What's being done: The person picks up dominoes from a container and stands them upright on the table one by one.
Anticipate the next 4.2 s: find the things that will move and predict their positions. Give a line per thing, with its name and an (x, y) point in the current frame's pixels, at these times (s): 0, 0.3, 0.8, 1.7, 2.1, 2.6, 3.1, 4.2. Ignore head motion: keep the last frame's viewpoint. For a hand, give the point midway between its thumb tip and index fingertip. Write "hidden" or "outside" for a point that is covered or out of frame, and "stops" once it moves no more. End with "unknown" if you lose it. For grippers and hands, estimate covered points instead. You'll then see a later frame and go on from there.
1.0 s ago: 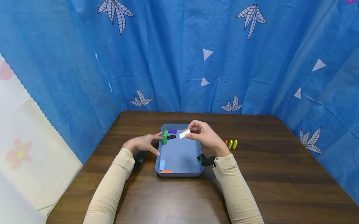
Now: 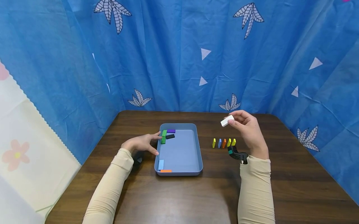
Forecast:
white domino: (227, 121) (239, 120) (249, 125) (241, 138) (239, 142) stops
right hand: (230, 118) (240, 116) (250, 122) (242, 136) (240, 140) (239, 141) (242, 139) (189, 126)

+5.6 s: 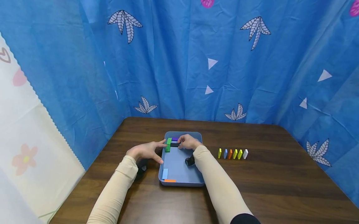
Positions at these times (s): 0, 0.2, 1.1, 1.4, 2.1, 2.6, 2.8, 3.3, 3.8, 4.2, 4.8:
black domino: (174, 145) (174, 144) (177, 142) (178, 139) (187, 138) (202, 140) (206, 142) (214, 149) (220, 153) (222, 157) (221, 162)
right hand: (177, 147) (177, 147) (178, 141) (180, 140) (190, 136) (203, 136) (208, 141) (216, 149) (221, 154) (223, 159) (221, 162)

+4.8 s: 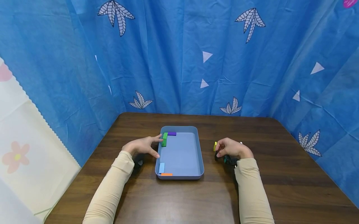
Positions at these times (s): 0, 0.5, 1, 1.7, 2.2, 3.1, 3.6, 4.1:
right hand: (217, 156) (217, 153) (204, 141) (177, 134) (174, 136) (173, 139) (174, 139) (177, 135)

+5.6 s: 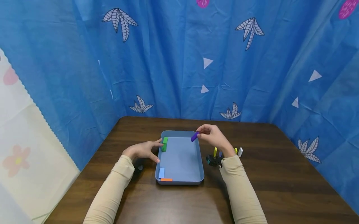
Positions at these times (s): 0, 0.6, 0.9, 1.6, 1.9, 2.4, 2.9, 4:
purple domino: (195, 136) (212, 144) (219, 147) (222, 154) (223, 158) (222, 160) (222, 161) hidden
right hand: (197, 135) (215, 142) (221, 145) (224, 154) (224, 157) (223, 160) (223, 159) (187, 136)

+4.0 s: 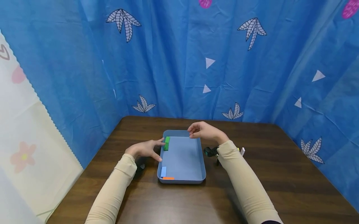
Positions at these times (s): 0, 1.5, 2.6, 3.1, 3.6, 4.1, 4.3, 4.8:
green domino: (166, 147) (166, 147) (165, 149) (169, 146) (174, 139) (180, 135) (183, 134) (197, 135)
right hand: (188, 136) (167, 148) (164, 148) (166, 147) (172, 141) (176, 136) (178, 135) (193, 134)

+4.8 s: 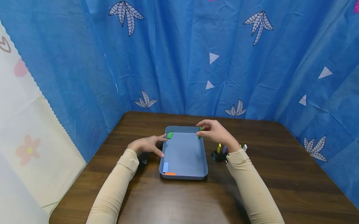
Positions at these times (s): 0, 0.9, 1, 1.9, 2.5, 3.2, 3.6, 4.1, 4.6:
green domino: (200, 133) (228, 146) (229, 147) (231, 155) (232, 157) stops
right hand: (196, 131) (228, 146) (230, 147) (232, 157) (232, 160) (234, 159) (228, 150) (197, 130) (177, 129)

